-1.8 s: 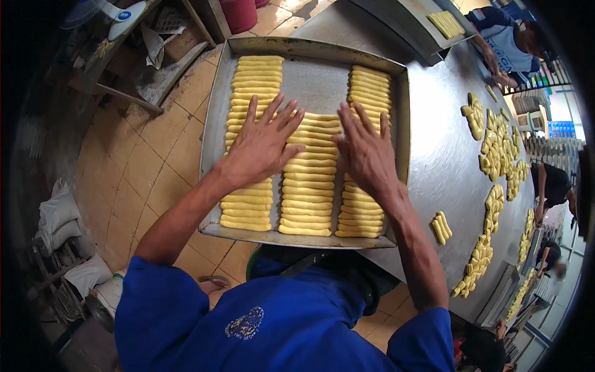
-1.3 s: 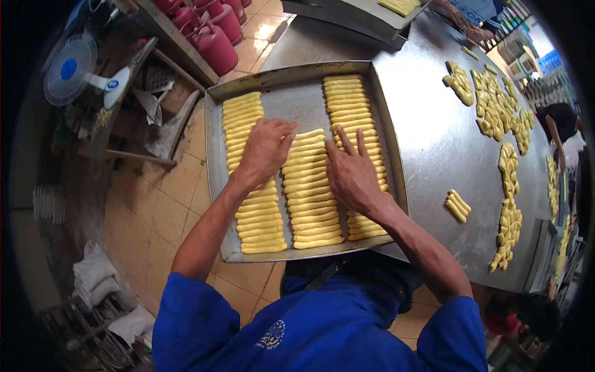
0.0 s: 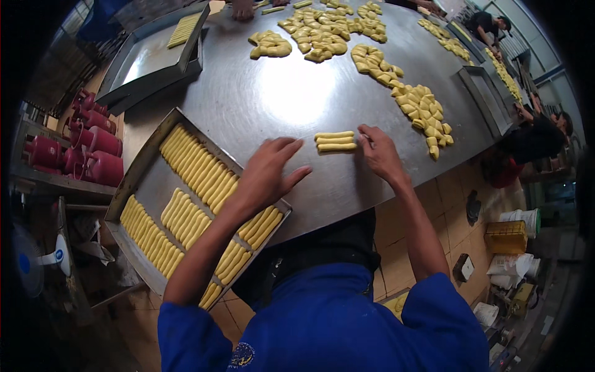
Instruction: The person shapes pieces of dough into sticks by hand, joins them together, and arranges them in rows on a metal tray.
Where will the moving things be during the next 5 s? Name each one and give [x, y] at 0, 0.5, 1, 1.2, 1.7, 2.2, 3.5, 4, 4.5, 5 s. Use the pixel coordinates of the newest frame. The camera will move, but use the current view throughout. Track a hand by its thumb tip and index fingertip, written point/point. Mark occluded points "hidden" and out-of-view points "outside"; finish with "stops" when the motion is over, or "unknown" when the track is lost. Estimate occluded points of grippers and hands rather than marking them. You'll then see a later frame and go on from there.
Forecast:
bunch of three yellow dough sticks: [336, 141] [338, 142] [332, 141] [334, 142] [338, 142] [339, 141] [227, 162] [161, 195] stops
left hand: [307, 172]/[300, 141] [341, 152]/[340, 132] [321, 155]/[321, 132] [320, 152]/[321, 133] [332, 153]/[329, 129] [339, 157]/[341, 135] [216, 182]/[212, 160] [153, 204]/[149, 198] [159, 208]/[155, 201] [172, 221]/[157, 208]
right hand: [363, 136]/[362, 127] [347, 139]/[353, 142] [348, 155]/[353, 139] [345, 147]/[350, 132] [348, 141]/[352, 137] [349, 144]/[350, 142] [245, 140]/[240, 123] [165, 179]/[166, 171] [173, 184]/[172, 175] [185, 197]/[178, 178]

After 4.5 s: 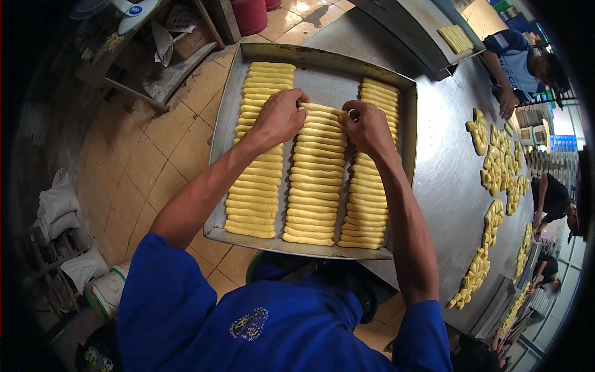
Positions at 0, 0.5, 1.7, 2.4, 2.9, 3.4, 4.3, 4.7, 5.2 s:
yellow dough piece: [452, 304] [452, 304] [452, 304] [452, 304] [452, 304] [444, 284] [465, 293] [452, 304] [427, 261]
yellow dough piece: [458, 297] [458, 297] [458, 297] [458, 297] [458, 297] [440, 259] [444, 205] stops
left hand: [305, 110]/[304, 99] [307, 139]/[303, 108] [284, 84]/[291, 98] [314, 110]/[312, 95] [438, 200]/[439, 190] [436, 257]/[435, 247] [451, 262]/[448, 258] [441, 276]/[437, 273] [418, 247]/[417, 236]
right hand: [342, 116]/[346, 108] [346, 145]/[352, 119] [334, 164]/[345, 139] [427, 204]/[432, 191] [442, 301]/[438, 302] [433, 270]/[436, 269] [449, 276]/[454, 270] [439, 286]/[435, 270] [416, 254]/[422, 252]

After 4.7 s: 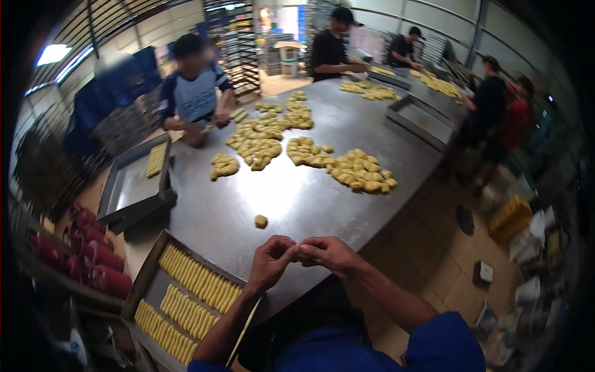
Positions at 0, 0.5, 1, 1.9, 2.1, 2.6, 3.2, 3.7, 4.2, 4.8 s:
yellow dough piece: [261, 221] [261, 221] [261, 221] [261, 221] [261, 221] [261, 221] [242, 226] [273, 234] [292, 234] [292, 231]
left hand: [294, 246]/[295, 247] [293, 249]/[286, 247] [290, 250]/[277, 251] [297, 247]/[280, 250] [294, 246]/[277, 248] [294, 244]/[274, 247] [237, 234]/[238, 231] [268, 232]/[274, 232] [289, 228]/[281, 230] [287, 228]/[272, 230]
right hand: [301, 249]/[294, 247] [299, 252]/[304, 243] [311, 245]/[319, 237] [303, 242]/[315, 237] [301, 242]/[313, 236] [299, 239]/[312, 232] [243, 229]/[245, 223] [276, 233]/[275, 227] [291, 229]/[296, 223] [300, 226]/[309, 218]

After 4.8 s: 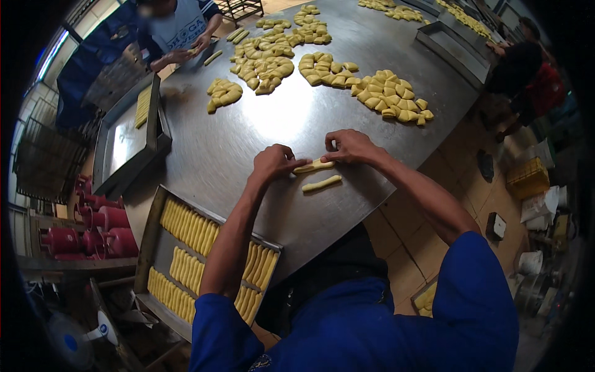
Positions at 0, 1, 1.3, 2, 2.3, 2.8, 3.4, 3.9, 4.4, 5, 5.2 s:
yellow dough piece: [313, 166] [315, 160] [315, 162] [311, 158] [311, 157] [319, 174] stops
yellow dough piece: hidden hidden hidden hidden hidden hidden hidden [313, 77] [300, 152] [306, 167] [310, 153]
left hand: [307, 163]/[289, 164] [313, 161]/[286, 164] [309, 160]/[281, 164] [312, 182]/[285, 186] [295, 166]/[291, 151] [303, 179]/[305, 169] [293, 153]/[283, 142] [289, 150]/[284, 146] [288, 148]/[290, 144] [300, 165]/[303, 156] [306, 154]/[306, 154]
right hand: [323, 160]/[334, 149] [316, 154]/[330, 146] [317, 156]/[332, 147] [329, 172]/[346, 166] [334, 157]/[335, 150] [337, 168]/[334, 165] [328, 149]/[331, 138] [309, 77]/[321, 85] [294, 157]/[298, 149] [311, 165]/[306, 164] [312, 155]/[314, 147]

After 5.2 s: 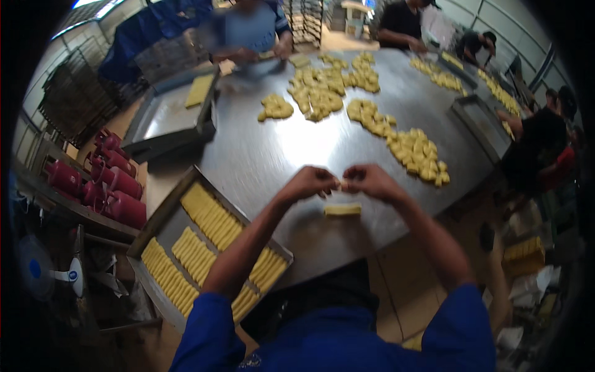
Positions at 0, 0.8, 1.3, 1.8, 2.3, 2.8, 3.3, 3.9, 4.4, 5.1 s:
yellow dough piece: [339, 184] [341, 191] [341, 189] [342, 186] [339, 186] [341, 185] [339, 182] [343, 189] [342, 202] [342, 202]
left hand: [336, 184]/[336, 185] [337, 186]/[317, 185] [340, 186]/[316, 185] [337, 184]/[313, 184] [335, 182]/[312, 180] [336, 182]/[313, 180] [330, 178]/[311, 176] [328, 187]/[329, 178] [332, 225]/[331, 200] [327, 209]/[323, 190]
right hand: [341, 187]/[344, 181] [344, 188]/[357, 183] [345, 185]/[359, 182] [343, 183]/[358, 178] [343, 180]/[358, 178] [343, 180]/[359, 176] [349, 177]/[361, 176] [356, 190]/[355, 185] [360, 215]/[353, 203] [424, 172]/[422, 184]

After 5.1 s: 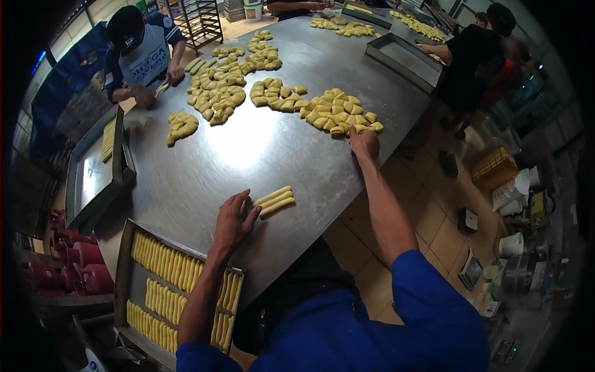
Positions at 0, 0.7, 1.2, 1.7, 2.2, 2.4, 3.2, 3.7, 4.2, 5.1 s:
yellow dough piece: [358, 130] [290, 175] [286, 175] [239, 182] [248, 177] [261, 171] [268, 170] [268, 168] [268, 167] [261, 169]
yellow dough piece: hidden [288, 159] [205, 180] stops
left hand: [258, 209]/[248, 191] [263, 168]/[270, 166] [229, 191]/[219, 183] [242, 180]/[251, 176] [252, 172]/[257, 171] [260, 170]/[255, 175] [264, 170]/[242, 178] [266, 168]/[242, 178] [261, 168]/[238, 175] [256, 184]/[253, 188]
right hand: [352, 129]/[355, 141] [294, 170]/[295, 168] [292, 178]/[289, 165] [254, 186]/[252, 174] [261, 173]/[260, 168] [264, 172]/[267, 163] [271, 166]/[285, 156] [270, 164]/[286, 155] [268, 165]/[284, 154] [356, 131]/[362, 135]

